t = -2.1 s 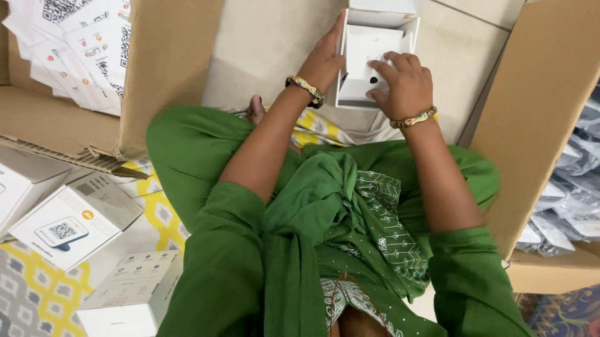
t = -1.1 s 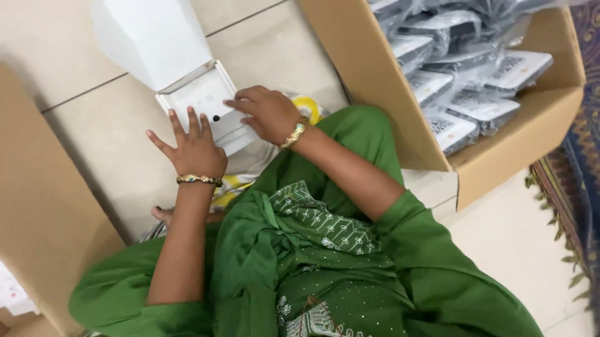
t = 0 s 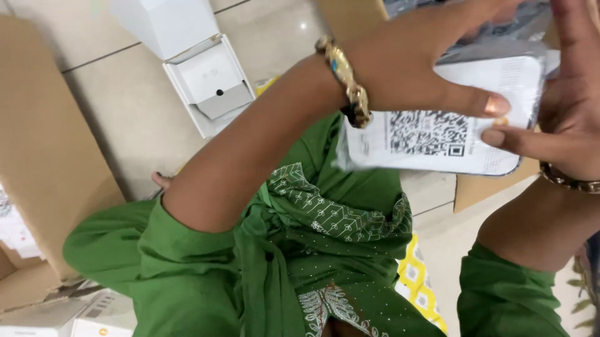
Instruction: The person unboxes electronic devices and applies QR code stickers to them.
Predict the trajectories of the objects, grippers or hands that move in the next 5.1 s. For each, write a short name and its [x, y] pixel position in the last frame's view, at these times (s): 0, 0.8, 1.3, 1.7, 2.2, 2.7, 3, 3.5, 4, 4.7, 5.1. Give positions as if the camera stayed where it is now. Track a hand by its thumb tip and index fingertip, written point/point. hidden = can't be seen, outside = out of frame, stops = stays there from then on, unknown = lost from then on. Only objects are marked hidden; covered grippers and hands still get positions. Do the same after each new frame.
white JioVoiceBox carton: [210, 86] [210, 86] [231, 75] [229, 74] [245, 81] [249, 84] [249, 84] [249, 84] [249, 84] [251, 78] [239, 76]
plastic-wrapped QR speaker device: [441, 117] [213, 85] [225, 80] [217, 77] [229, 91] [176, 135] [176, 135] [176, 135] hidden hidden hidden
QR code sticker card: hidden hidden hidden hidden hidden [65, 209] [53, 214] outside [238, 73] [239, 77] [228, 83]
left hand: [469, 111]/[497, 5] [192, 77]/[190, 74] [247, 121]/[195, 67] [246, 121]/[184, 64] [249, 132]/[198, 74] [46, 215]/[6, 208] [48, 219]/[20, 207] [16, 198]/outside [232, 116]/[209, 92] [255, 117]/[229, 83] [238, 116]/[213, 89]
right hand: [482, 117]/outside [235, 64]/[238, 38] [243, 63]/[252, 34] [251, 102]/[234, 27] [261, 123]/[248, 46] outside [18, 211]/outside [36, 169]/[19, 135] [251, 73]/[251, 34] outside [251, 57]/[246, 22]

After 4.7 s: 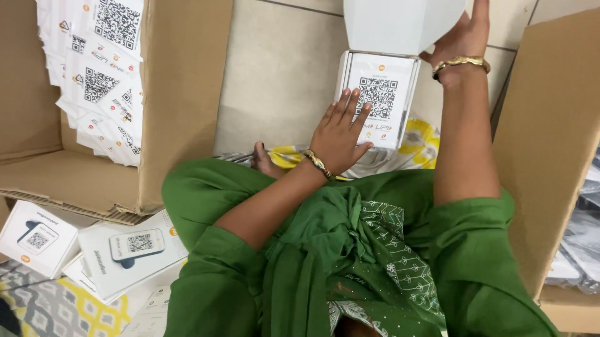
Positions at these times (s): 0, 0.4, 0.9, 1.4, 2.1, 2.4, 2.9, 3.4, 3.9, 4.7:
white JioVoiceBox carton: [377, 98] [376, 96] [385, 101] [378, 96] [372, 81] [371, 76] [367, 96] hidden hidden hidden
white JioVoiceBox carton: [131, 255] [131, 255] [131, 255] [131, 255] [131, 255] [131, 255] [131, 255] [131, 255] [131, 255] [255, 144]
left hand: [371, 143]/[368, 101] [365, 140]/[356, 103] [358, 114]/[363, 49] [329, 101]/[354, 76] [343, 140]/[325, 84] [336, 136]/[318, 76] [317, 134]/[337, 105] [341, 107]/[336, 73] outside [233, 245]/[203, 196]
right hand: outside [416, 95]/[431, 58] [425, 105]/[447, 68] [425, 125]/[402, 89] [381, 143]/[399, 99] [375, 140]/[414, 82] [368, 146]/[375, 109] [376, 68]/[381, 43] [144, 313]/[116, 289] [284, 220]/[303, 154]

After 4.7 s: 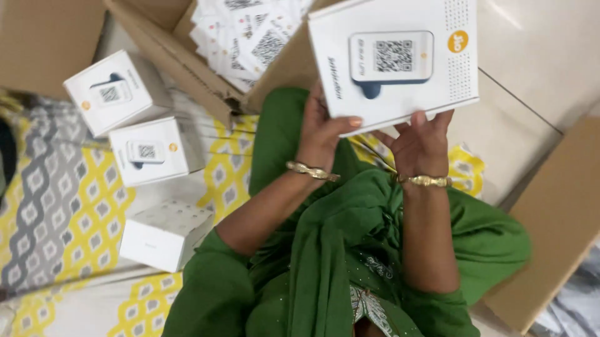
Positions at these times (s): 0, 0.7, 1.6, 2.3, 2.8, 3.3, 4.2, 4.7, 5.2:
white JioVoiceBox carton: [394, 61] [476, 93] [511, 95] [504, 101] [490, 102] [503, 101] stops
plastic-wrapped QR speaker device: hidden hidden hidden hidden hidden hidden outside outside [510, 107]
left hand: [349, 122]/[333, 77] [453, 104]/[424, 119] [463, 143]/[485, 124] [460, 154]/[469, 129] [452, 156]/[460, 136] [531, 177]/[534, 160] outside outside [491, 130]/[499, 60]
right hand: [419, 113]/[441, 81] [438, 132]/[498, 93] [519, 122]/[524, 113] outside [481, 113]/[500, 95] outside outside outside [526, 101]/[551, 94]

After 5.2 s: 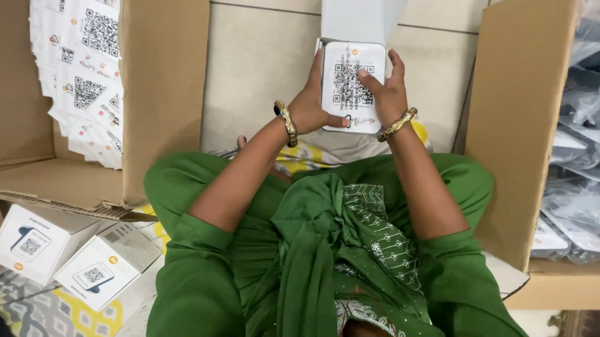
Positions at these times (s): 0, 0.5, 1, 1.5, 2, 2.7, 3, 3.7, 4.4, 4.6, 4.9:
white JioVoiceBox carton: [352, 80] [349, 77] [342, 89] [342, 89] [342, 89] [342, 89] [348, 89] [351, 83] [340, 94] [336, 80] [339, 72]
plastic-wrapped QR speaker device: [352, 86] [346, 80] [340, 90] [340, 90] [340, 90] hidden hidden hidden hidden hidden hidden
QR code sticker card: hidden hidden hidden [80, 96] [144, 38] [339, 87] [347, 89] [345, 89] hidden hidden hidden
left hand: [346, 118]/[315, 49] [334, 127]/[318, 57] [294, 111]/[276, 69] [148, 123]/[115, 104] unknown
right hand: [362, 74]/[388, 50] [351, 125]/[374, 53] [333, 115]/[341, 49] [91, 98]/[63, 76] [176, 40]/[179, 31] [362, 103]/[372, 89] outside/[401, 8] [385, 77]/[394, 50] [376, 128]/[356, 91] [373, 100]/[361, 76] [349, 129]/[351, 111]

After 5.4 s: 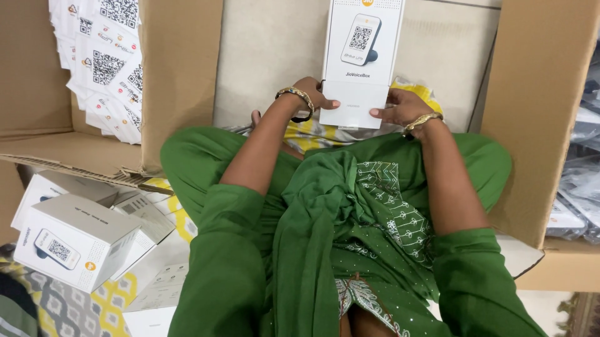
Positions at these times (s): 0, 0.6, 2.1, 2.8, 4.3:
white JioVoiceBox carton: [77, 243] [77, 243] [77, 243] [56, 328] [389, 93]
left hand: [338, 107]/[323, 99] [323, 89]/[342, 63] outside outside [349, 89]/[343, 47]
right hand: [372, 112]/[376, 96] [354, 107]/[360, 64] [179, 222]/[162, 205] [168, 304]/[136, 287] [418, 151]/[424, 142]

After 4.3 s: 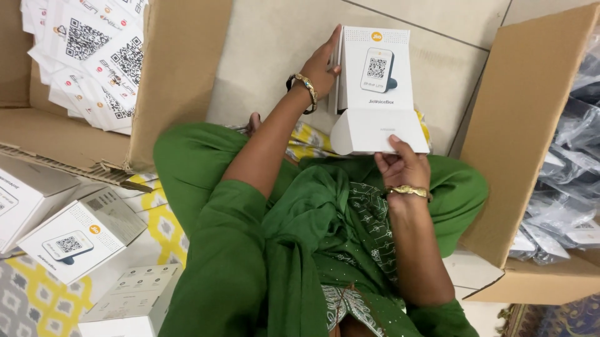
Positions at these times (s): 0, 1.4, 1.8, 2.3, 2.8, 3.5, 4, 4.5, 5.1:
white JioVoiceBox carton: [375, 80] [371, 80] [362, 62] [377, 67] [377, 67] [377, 67] [377, 67] [380, 82] [389, 84]
plastic-wrapped QR speaker device: hidden hidden hidden [568, 150] outside [398, 76] [382, 64] [382, 79] [384, 88]
left hand: [337, 69]/[338, 24] [342, 103]/[349, 26] [345, 102]/[367, 66] [568, 162]/outside outside [394, 42]/[383, 51] [361, 103]/[370, 37] [355, 125]/[359, 35] [358, 116]/[350, 34]
right hand: [395, 138]/[401, 131] [367, 91]/[371, 70] [378, 82]/[378, 67] [576, 143]/[585, 159] outside [422, 61]/[436, 34] [398, 57]/[426, 33] [382, 130]/[426, 52] [385, 131]/[416, 63]

